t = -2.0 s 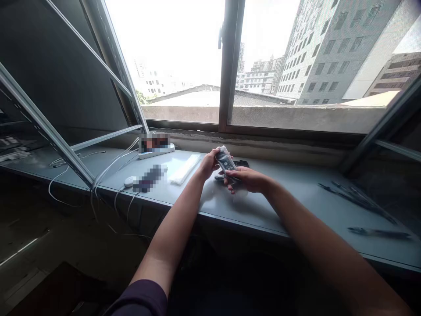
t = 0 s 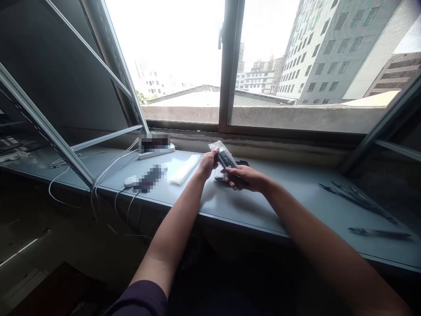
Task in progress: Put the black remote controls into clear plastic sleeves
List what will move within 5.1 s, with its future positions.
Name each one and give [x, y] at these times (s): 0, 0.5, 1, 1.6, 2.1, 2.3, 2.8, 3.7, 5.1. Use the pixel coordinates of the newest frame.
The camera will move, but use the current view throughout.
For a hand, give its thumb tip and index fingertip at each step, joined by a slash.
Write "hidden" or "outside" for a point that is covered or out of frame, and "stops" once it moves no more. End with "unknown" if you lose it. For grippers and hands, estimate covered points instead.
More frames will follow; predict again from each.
black remote control: [231, 169] [231, 169] [233, 171] [237, 173] [239, 162] [238, 163] [237, 166] stops
clear plastic sleeve: [224, 159] [221, 156] [218, 153] [215, 154] [215, 151] [216, 153] [207, 156] [198, 152] [188, 169]
right hand: [225, 169]/[225, 173] [225, 169]/[226, 174] [225, 171]/[226, 174] [226, 167]/[225, 174] [232, 158]/[226, 157] [231, 159]/[225, 157] [229, 163]/[224, 161] stops

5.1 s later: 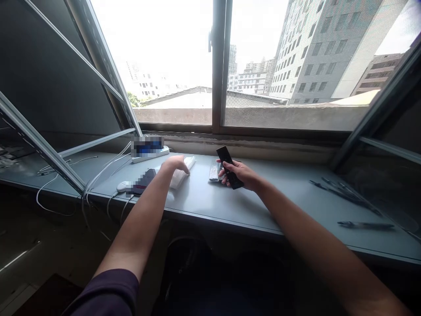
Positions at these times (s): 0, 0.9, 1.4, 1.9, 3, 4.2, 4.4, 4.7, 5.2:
black remote control: [230, 168] [233, 159] [234, 165] [233, 161] [228, 165] [246, 168] stops
left hand: [193, 161]/[184, 154] [216, 160]/[218, 161] [215, 160]/[217, 161] [215, 160]/[217, 161] [215, 161]/[217, 161] [218, 164]/[219, 165] [220, 167]/[219, 164] [218, 169]/[215, 162] unknown
right hand: [223, 163]/[218, 162] [235, 154]/[228, 156] [235, 155]/[227, 156] [236, 156]/[228, 156] [226, 167]/[229, 160] [245, 164]/[249, 167] [242, 164]/[249, 166] [240, 166]/[248, 167] [236, 165]/[240, 161]

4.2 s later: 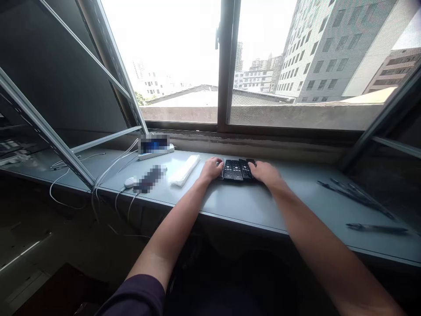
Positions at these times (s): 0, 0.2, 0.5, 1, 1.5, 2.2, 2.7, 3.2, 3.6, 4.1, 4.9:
black remote control: [220, 169] [220, 169] [219, 168] [223, 166] [230, 164] [228, 165] [227, 168] [227, 168] [227, 168] [229, 169] [235, 174]
clear plastic sleeve: [220, 169] [220, 169] [219, 167] [223, 165] [229, 163] [228, 165] [227, 166] [227, 166] [225, 163] [222, 160] [222, 157]
right hand: [250, 163]/[254, 166] [247, 163]/[254, 165] [245, 164]/[253, 165] [241, 163]/[245, 160] [231, 155]/[228, 165] [242, 149]/[229, 165] [227, 174]/[227, 177] [226, 176]/[227, 177] [226, 177]/[227, 177] [226, 175]/[228, 176] [225, 173]/[226, 175]

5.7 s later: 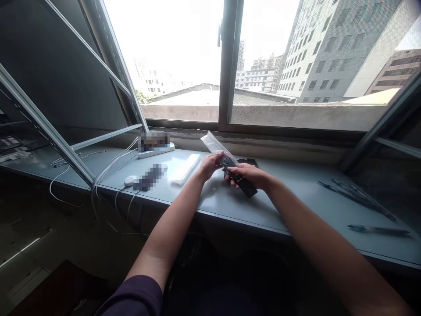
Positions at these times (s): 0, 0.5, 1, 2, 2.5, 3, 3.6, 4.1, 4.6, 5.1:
black remote control: [240, 178] [245, 169] [242, 178] [241, 184] [242, 185] [241, 180] [241, 180] [242, 181] [240, 175] [241, 166]
clear plastic sleeve: [218, 149] [203, 149] [218, 153] [216, 163] [215, 166] [213, 154] [184, 165] stops
left hand: [225, 151]/[227, 155] [201, 145]/[203, 144] [221, 151]/[226, 152] [221, 155]/[220, 152] [216, 152]/[215, 152] [219, 153]/[214, 152] [186, 162]/[184, 161] [193, 167]/[183, 157] [201, 169]/[195, 153] [237, 150]/[233, 145]
right hand: [227, 169]/[227, 173] [232, 158]/[233, 163] [227, 170]/[221, 171] [226, 184]/[221, 186] [227, 186]/[220, 187] [226, 178]/[220, 178] [226, 179]/[221, 180] [226, 180]/[220, 180] [230, 160]/[224, 170] [241, 153]/[230, 161]

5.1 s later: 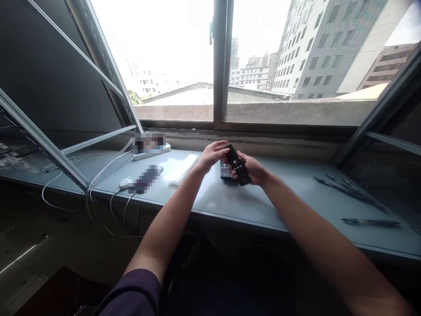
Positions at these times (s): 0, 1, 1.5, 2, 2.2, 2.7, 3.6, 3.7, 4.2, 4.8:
black remote control: [237, 165] [243, 155] [242, 158] [239, 156] [239, 156] [233, 154] [232, 157] [231, 157] [232, 158] [229, 161]
left hand: [232, 149]/[229, 144] [216, 152]/[218, 155] stops
right hand: [237, 152]/[226, 160] [244, 148]/[236, 150] [242, 151]/[233, 151] [241, 151]/[234, 151] [239, 153]/[234, 152] [228, 161]/[230, 153] [230, 153]/[229, 157] [231, 152]/[228, 157] [233, 151]/[231, 155] [230, 161]/[227, 157]

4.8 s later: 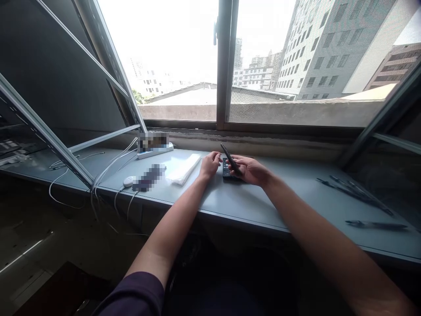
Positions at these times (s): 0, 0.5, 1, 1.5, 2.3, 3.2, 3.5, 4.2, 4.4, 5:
black remote control: [232, 161] [237, 159] [232, 157] [223, 164] [219, 166] [214, 166] [214, 166] [213, 166] stops
left hand: [220, 154]/[222, 156] [220, 155]/[223, 156] [224, 151]/[226, 157] [220, 153]/[218, 157] [228, 164]/[226, 157] [222, 165]/[226, 164] [223, 166]/[226, 164] [222, 163]/[224, 167] [220, 159]/[222, 162] [197, 159]/[192, 159]
right hand: [233, 161]/[230, 157] [231, 161]/[233, 156] [231, 155]/[228, 155] [227, 159]/[224, 160] [233, 166]/[238, 162] [220, 173]/[231, 161] [220, 174]/[231, 162] [219, 173]/[230, 162] [218, 173]/[229, 162] [223, 165]/[229, 159]

